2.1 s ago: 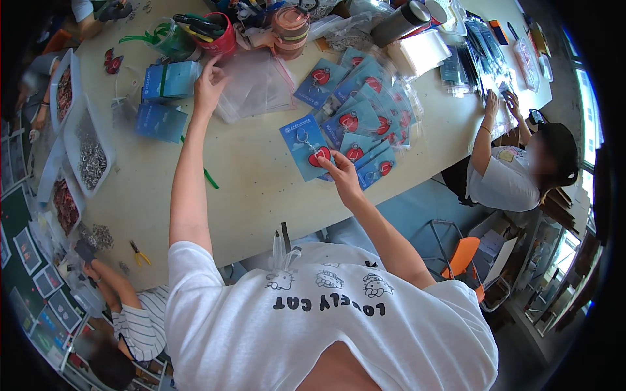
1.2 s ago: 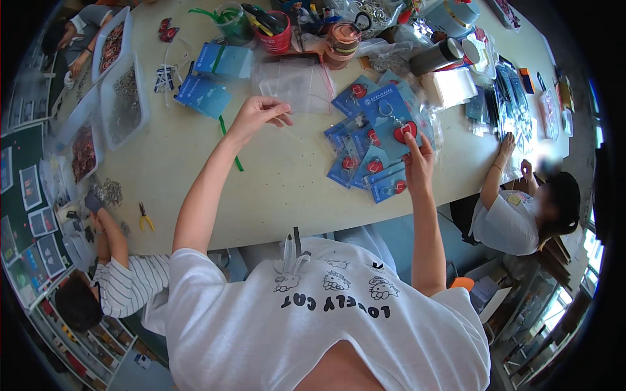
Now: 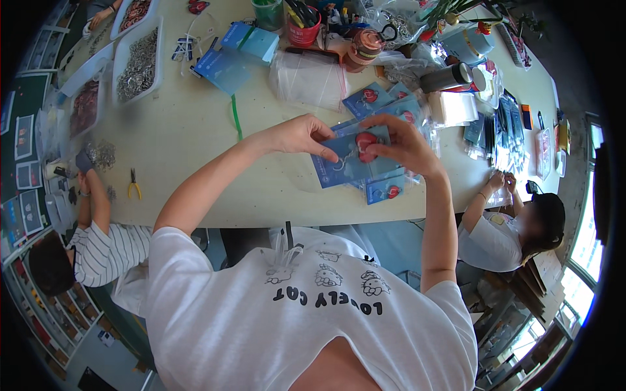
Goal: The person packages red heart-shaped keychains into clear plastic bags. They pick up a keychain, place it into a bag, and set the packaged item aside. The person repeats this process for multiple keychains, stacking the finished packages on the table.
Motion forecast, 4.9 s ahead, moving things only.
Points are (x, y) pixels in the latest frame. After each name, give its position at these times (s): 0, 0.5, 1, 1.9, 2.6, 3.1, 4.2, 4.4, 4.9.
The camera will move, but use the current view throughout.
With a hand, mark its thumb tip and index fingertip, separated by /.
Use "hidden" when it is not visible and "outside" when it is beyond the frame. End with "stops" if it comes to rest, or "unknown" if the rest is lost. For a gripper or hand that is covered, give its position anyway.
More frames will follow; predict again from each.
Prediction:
blue card with red keychain: (350, 158) (344, 161) (340, 160) (345, 165) (392, 193) (402, 205) (385, 190) stops
clear plastic bag: (350, 154) (350, 157) (350, 158) (356, 163) (391, 192) (400, 205) (384, 189) stops
left hand: (332, 162)/(335, 155) (341, 164)/(351, 151) (342, 164)/(347, 152) (363, 163)/(367, 152) (367, 219)/(377, 199) (356, 195)/(357, 158) (336, 164)/(325, 141) (317, 173)/(308, 153) (252, 234)/(261, 229)
right hand: (368, 147)/(366, 124) (363, 155)/(373, 128) (367, 160)/(370, 143) (380, 168)/(381, 154) (405, 203)/(401, 196) (417, 210)/(411, 205) (449, 155)/(462, 154) (369, 169)/(369, 153) (281, 170)/(273, 163)

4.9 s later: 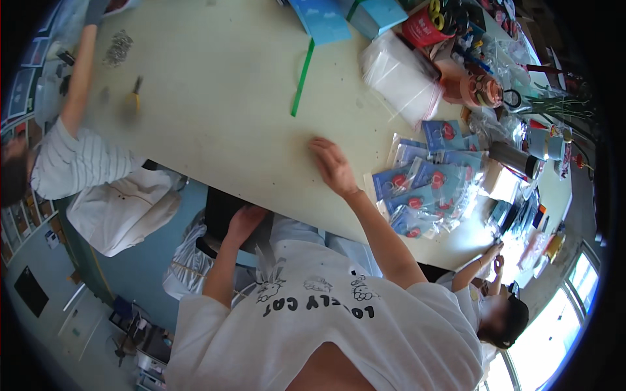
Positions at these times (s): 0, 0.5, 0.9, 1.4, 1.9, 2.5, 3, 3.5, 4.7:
left hand: (247, 205)/(258, 203) (281, 194)/(297, 202) (283, 196)/(297, 201) (273, 207)/(281, 199) (247, 202)/(239, 215) outside/(397, 7) outside outside (351, 226)/(361, 204)
right hand: (321, 157)/(318, 145) (312, 165)/(311, 151) (275, 200)/(270, 196) (261, 228)/(257, 224) (320, 201)/(317, 197) (339, 220)/(340, 217) (339, 223)/(339, 218) (335, 220)/(335, 216) (374, 193)/(347, 180)

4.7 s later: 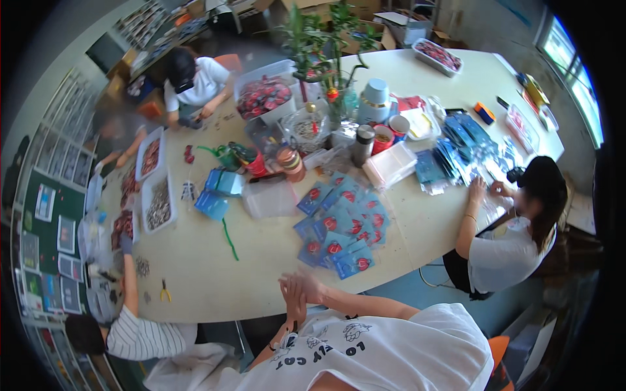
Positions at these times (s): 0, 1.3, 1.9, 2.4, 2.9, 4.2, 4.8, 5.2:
white basket of red keychains: (437, 57) (437, 57) (437, 57) (437, 57) (437, 57) (443, 78) (437, 91) (439, 90)
left hand: (306, 293)/(298, 278) (263, 291)/(247, 280) (379, 258)/(388, 250) (414, 233)/(428, 229) (416, 230)/(429, 223) (406, 233)/(422, 229) (417, 84)/(415, 84) (421, 86)/(415, 92)
right hand: (298, 266)/(281, 272) (392, 288)/(388, 290) (439, 204)/(434, 198) (463, 98)/(461, 99) (451, 78)/(455, 78) (428, 97)/(428, 88) (459, 93)/(459, 100) (455, 94)/(455, 101)

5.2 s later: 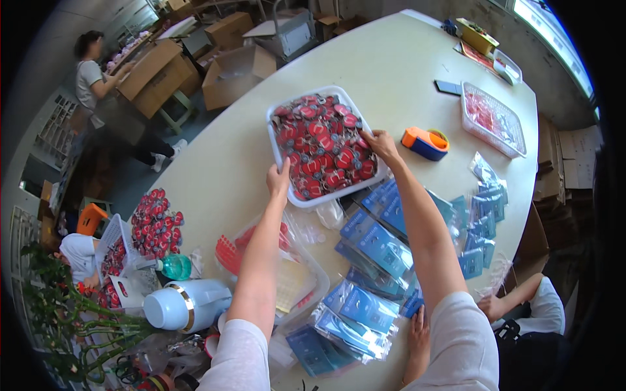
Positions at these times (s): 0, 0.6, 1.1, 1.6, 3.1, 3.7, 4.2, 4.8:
white basket of red keychains: (327, 146) (302, 186) outside outside outside stops
left hand: (289, 158)/(286, 169) (251, 231)/(251, 244) outside outside outside outside outside outside
right hand: (361, 132)/(366, 141) (392, 178)/(392, 188) outside outside outside outside outside outside

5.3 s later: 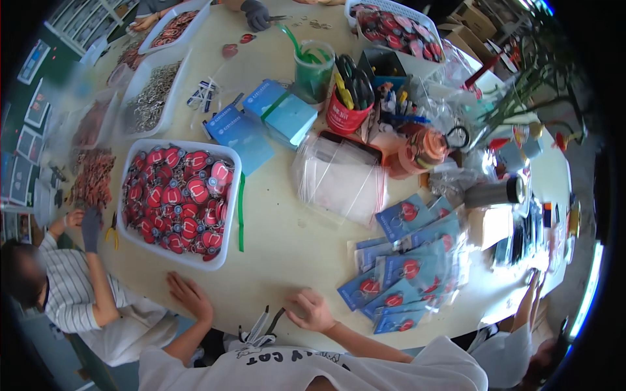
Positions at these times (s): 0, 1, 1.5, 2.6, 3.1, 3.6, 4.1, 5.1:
left hand: (190, 281)/(173, 273) (196, 342)/(196, 345) (221, 303)/(220, 280) outside outside outside outside outside
right hand: (289, 309)/(291, 300) (325, 338)/(319, 333) (299, 321)/(298, 320) outside outside outside outside outside

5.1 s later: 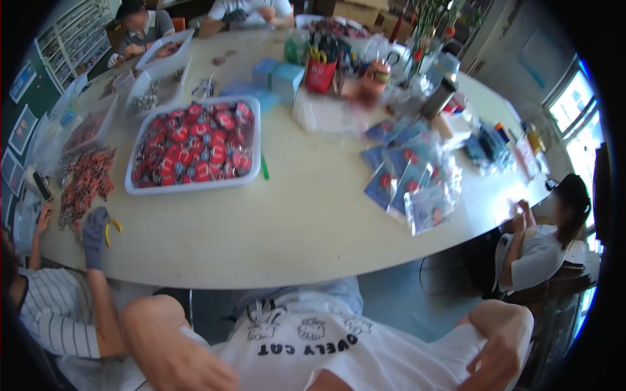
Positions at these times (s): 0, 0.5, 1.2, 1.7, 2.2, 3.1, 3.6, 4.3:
pink water bottle with loop lid: (373, 84) (373, 84) (370, 84) (374, 95) (350, 205) (358, 285) (352, 296) (341, 275)
left hand: outside outside (310, 184)/(330, 184) (351, 130)/(338, 73) (282, 231)/(373, 152) (216, 267)/(207, 150) (281, 210)/(258, 178) (237, 250)/(318, 167)
right hand: outside (515, 359)/(499, 376) (360, 70)/(387, 66) (359, 102)/(385, 62) (344, 240)/(354, 164) (347, 295)/(344, 226) (350, 263)/(346, 229) (345, 246)/(338, 190)

